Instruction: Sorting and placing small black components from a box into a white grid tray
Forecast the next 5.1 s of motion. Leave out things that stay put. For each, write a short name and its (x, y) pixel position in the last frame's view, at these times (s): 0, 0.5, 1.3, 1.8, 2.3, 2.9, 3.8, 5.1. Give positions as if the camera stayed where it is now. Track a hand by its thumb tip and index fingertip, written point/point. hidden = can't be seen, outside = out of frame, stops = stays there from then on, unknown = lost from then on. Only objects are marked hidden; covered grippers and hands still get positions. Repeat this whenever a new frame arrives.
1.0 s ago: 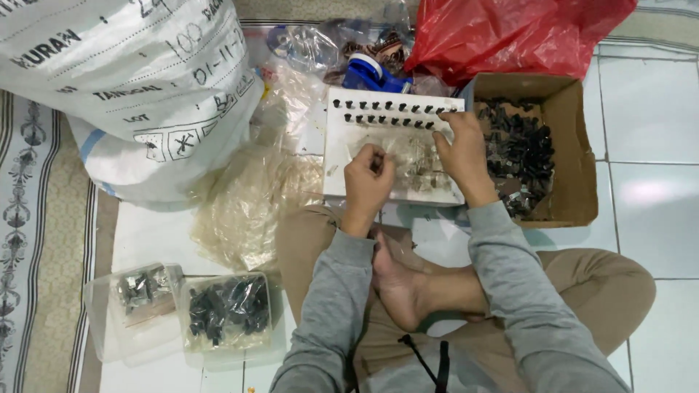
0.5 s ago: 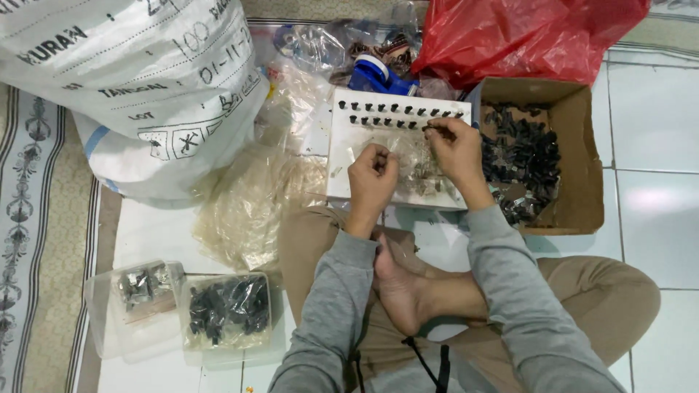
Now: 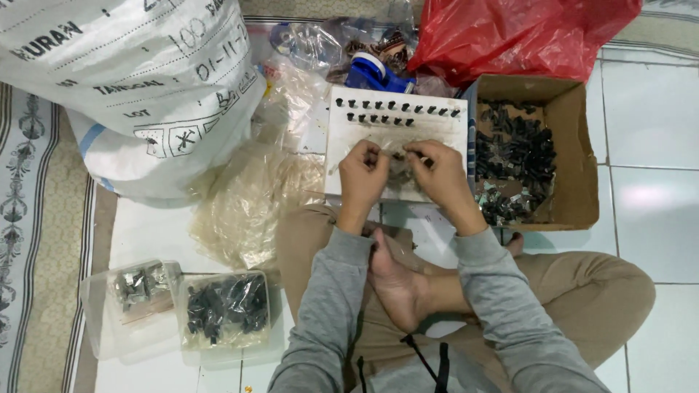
small clear plastic bag: (395, 164) (390, 156) (385, 162) (375, 150) (379, 148) (381, 155) (364, 144) (388, 148)
small black component: (362, 118) (362, 118) (362, 118) (362, 118) (362, 118) (362, 118) (381, 108) hidden
small black component: (374, 118) (374, 118) (374, 118) (374, 118) (389, 109) hidden hidden hidden
small black component: (384, 119) (384, 119) (384, 119) (382, 119) (408, 117) hidden hidden hidden
small black component: (398, 121) (398, 121) (391, 154) hidden hidden hidden hidden hidden
small black component: (410, 122) (406, 121) (411, 161) hidden hidden hidden hidden hidden
left hand: (383, 155)/(382, 157) (384, 156)/(382, 157) (381, 156)/(380, 156) (351, 154)/(351, 155) (357, 150)/(357, 152) (360, 155)/(360, 154) (348, 152)/(349, 154) (367, 152)/(366, 152)
right hand: (410, 154)/(405, 147) (403, 130)/(401, 112) (394, 155)/(388, 149) (381, 122)/(378, 112) (395, 115)/(394, 107) (401, 122)/(399, 116) (365, 112)/(362, 104) (431, 140)/(430, 143)

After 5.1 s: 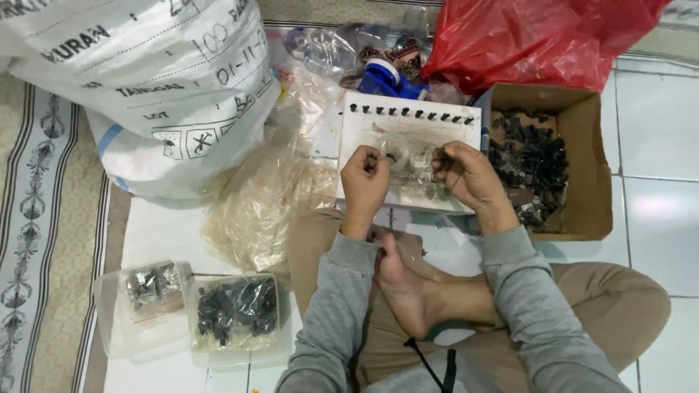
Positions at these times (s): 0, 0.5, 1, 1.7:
left hand: (381, 160)/(381, 160) (402, 162)/(401, 157) (422, 173)/(424, 159) (434, 168)/(427, 159)
right hand: (446, 150)/(445, 153) (448, 163)/(446, 155) (429, 176)/(428, 162) (441, 178)/(439, 166)

